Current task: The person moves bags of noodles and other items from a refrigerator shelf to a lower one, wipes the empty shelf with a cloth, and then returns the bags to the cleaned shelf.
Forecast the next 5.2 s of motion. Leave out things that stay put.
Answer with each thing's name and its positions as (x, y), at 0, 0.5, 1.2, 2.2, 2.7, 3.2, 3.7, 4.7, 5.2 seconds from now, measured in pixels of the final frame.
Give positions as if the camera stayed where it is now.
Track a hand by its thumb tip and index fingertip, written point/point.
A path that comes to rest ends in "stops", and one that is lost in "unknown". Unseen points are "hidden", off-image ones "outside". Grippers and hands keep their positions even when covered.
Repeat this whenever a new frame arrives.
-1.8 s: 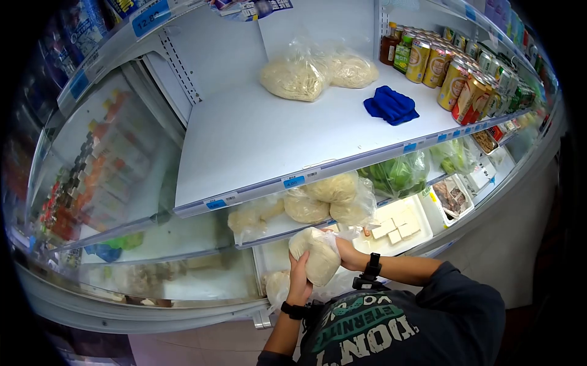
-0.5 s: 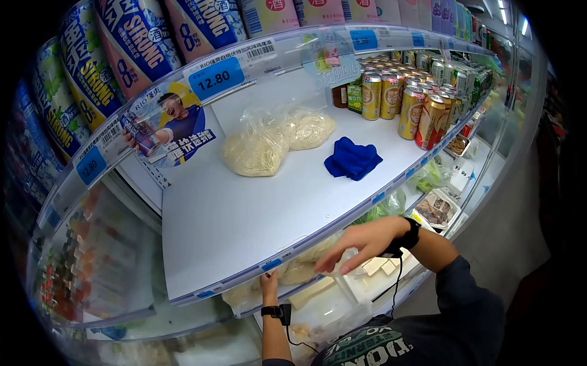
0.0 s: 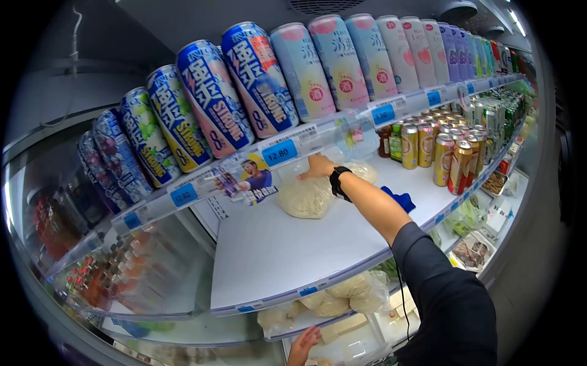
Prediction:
clear bag of pale noodles: (305, 196) (305, 207) (315, 333) (334, 300) hidden hidden hidden hidden hidden
clear bag of pale noodles: (360, 173) (360, 173) (360, 173) (360, 173) (360, 173) hidden hidden (286, 356) (300, 337)
left hand: (313, 338)/(313, 329) outside/(300, 360) outside/(325, 345) (323, 284)/(321, 281) (321, 304)/(312, 295) unknown
right hand: (302, 179)/(303, 146) (297, 182)/(293, 178) (337, 326)/(320, 322) (340, 279)/(337, 276) (355, 287)/(342, 282) unknown

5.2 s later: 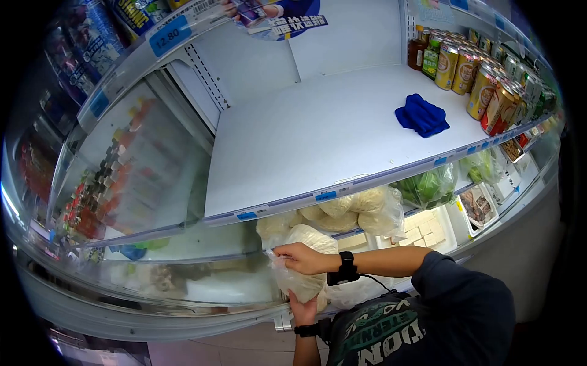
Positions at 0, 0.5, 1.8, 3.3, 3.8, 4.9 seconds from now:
clear bag of pale noodles: (306, 256) (276, 230) (286, 228) (286, 228) (283, 229) (290, 227)
blue cleaning cloth: (422, 116) (422, 116) (427, 120) (394, 97) (371, 167) (440, 139)
left hand: (290, 287)/(297, 276) (282, 226)/(280, 220) (306, 216)/(292, 204) (305, 222)/(288, 207) (306, 221)/(289, 207) (298, 207)/(288, 198)
right hand: (284, 261)/(278, 257) (294, 226)/(287, 221) (433, 135)/(434, 109) (431, 97)/(437, 98) (337, 188)/(348, 178) (434, 151)/(441, 144)

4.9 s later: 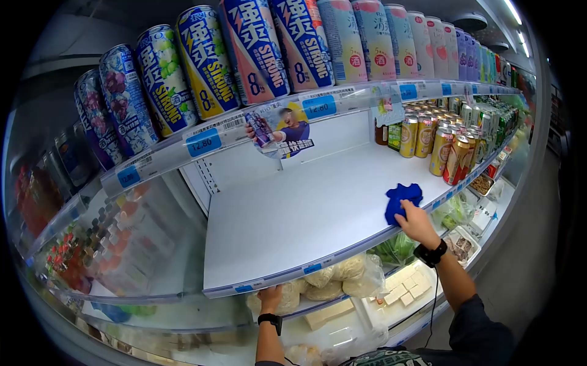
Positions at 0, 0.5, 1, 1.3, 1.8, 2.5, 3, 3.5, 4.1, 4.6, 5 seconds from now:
clear bag of pale noodles: (277, 298) (282, 286) (278, 295) (272, 295) (275, 295) (280, 296) (277, 299) (279, 297) (270, 305) (275, 297) (275, 297)
blue cleaning cloth: (402, 202) (224, 273) (425, 169) (435, 179) (268, 257) (394, 128) (339, 180) (356, 167) (257, 251) (311, 209) (391, 212)
left hand: (283, 280)/(273, 273) (287, 291)/(275, 283) (266, 281)/(258, 274) (262, 283)/(255, 276) (271, 279)/(262, 271) (281, 277)/(269, 271) (268, 288)/(261, 282) (278, 293)/(257, 284) (277, 312)/(262, 305) (253, 323)/(240, 315) (235, 314)/(228, 301)
right hand: (397, 214)/(403, 206) (229, 260)/(232, 258) (423, 169)/(425, 166) (422, 195)/(426, 187) (266, 260)/(268, 256) (398, 117)/(398, 119) (337, 183)/(339, 180) (374, 140)/(370, 149) (249, 278)/(254, 269) (339, 184)/(326, 191) (380, 224)/(382, 215)

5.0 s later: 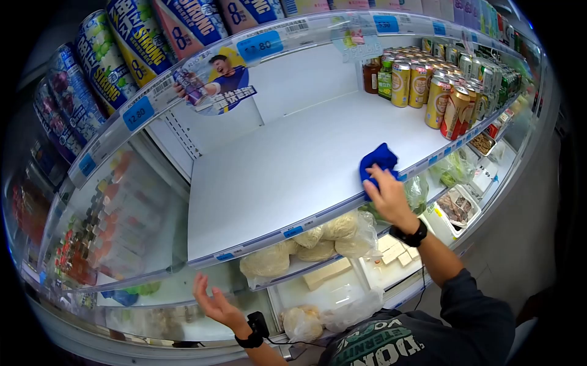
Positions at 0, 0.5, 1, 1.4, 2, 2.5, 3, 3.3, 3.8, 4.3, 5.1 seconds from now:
blue cleaning cloth: (378, 167) (267, 217) (432, 153) (329, 192) (417, 127) (387, 134) (221, 182) (358, 129) (261, 201) (178, 181) (336, 143)
left hand: (212, 288)/(206, 274) (200, 268)/(194, 251) (232, 236)/(224, 222) (232, 240)/(224, 223) (229, 239)/(224, 229) (230, 240)/(225, 230) (229, 241)/(211, 229) (230, 241)/(220, 228) (214, 299)/(200, 290) (211, 299)/(197, 286) (238, 237)/(235, 229)
right hand: (366, 182)/(369, 171) (292, 169)/(276, 179) (422, 153)/(432, 150) (317, 209)/(319, 205) (416, 117)/(414, 105) (389, 149)/(385, 144) (236, 156)/(230, 149) (362, 118)/(354, 107) (262, 228)/(259, 223) (193, 148)/(190, 140) (346, 152)/(330, 143)

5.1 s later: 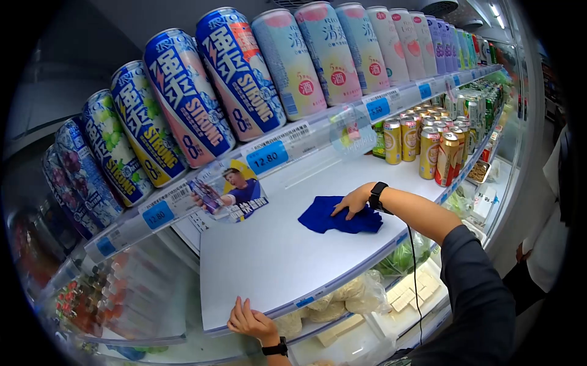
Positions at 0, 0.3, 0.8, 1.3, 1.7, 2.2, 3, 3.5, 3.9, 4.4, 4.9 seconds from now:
blue cleaning cloth: (338, 215) (305, 201) (232, 289) (372, 200) (372, 200) (365, 174) (256, 267) (388, 169) (407, 190) (458, 171) (392, 203)
left hand: (252, 309)/(249, 302) (254, 310)/(250, 303) (255, 310)/(248, 303) (256, 312)/(248, 305) (256, 313)/(249, 305) (256, 310)/(250, 303) (255, 311)/(249, 305) (255, 310)/(250, 305) (253, 312)/(248, 305) (252, 311)/(248, 305) (248, 322)/(244, 312)
right hand: (348, 221)/(332, 213) (302, 221)/(294, 209) (250, 295)/(235, 296) (364, 155)/(363, 136) (369, 198)/(355, 168) (362, 175)/(356, 160) (282, 261)/(265, 264) (396, 176)/(395, 176) (420, 208)/(412, 201) (462, 163)/(460, 144) (379, 234)/(372, 216)

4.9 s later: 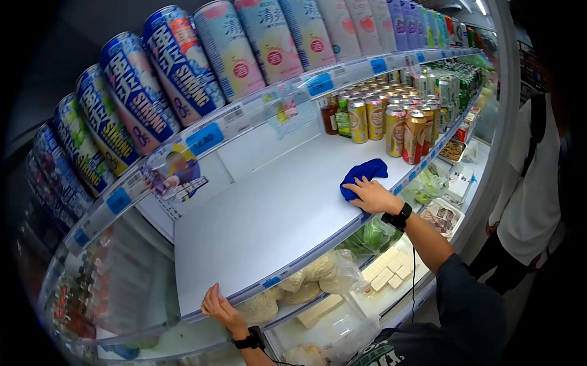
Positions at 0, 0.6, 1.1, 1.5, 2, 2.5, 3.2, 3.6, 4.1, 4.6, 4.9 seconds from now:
blue cleaning cloth: (363, 178) (193, 281) (376, 181) (284, 219) (314, 213) (447, 219) (361, 214) (321, 248) (410, 173) (291, 262) (335, 237)
left hand: (223, 298)/(219, 288) (218, 347)/(209, 333) (229, 285)/(225, 276) (230, 286)/(225, 280) (232, 290)/(228, 283) (234, 290)/(230, 283) (238, 288)/(232, 281) (238, 290)/(230, 283) (235, 288)/(232, 281) (230, 287)/(227, 283) (230, 287)/(227, 283)
right hand: (350, 208)/(343, 190) (201, 244)/(192, 242) (375, 189)/(367, 171) (280, 245)/(259, 238) (358, 205)/(341, 205) (449, 202)/(444, 188) (350, 238)/(352, 214) (336, 252)/(336, 231) (416, 185)/(411, 168) (286, 274)/(278, 261) (361, 229)/(353, 218)

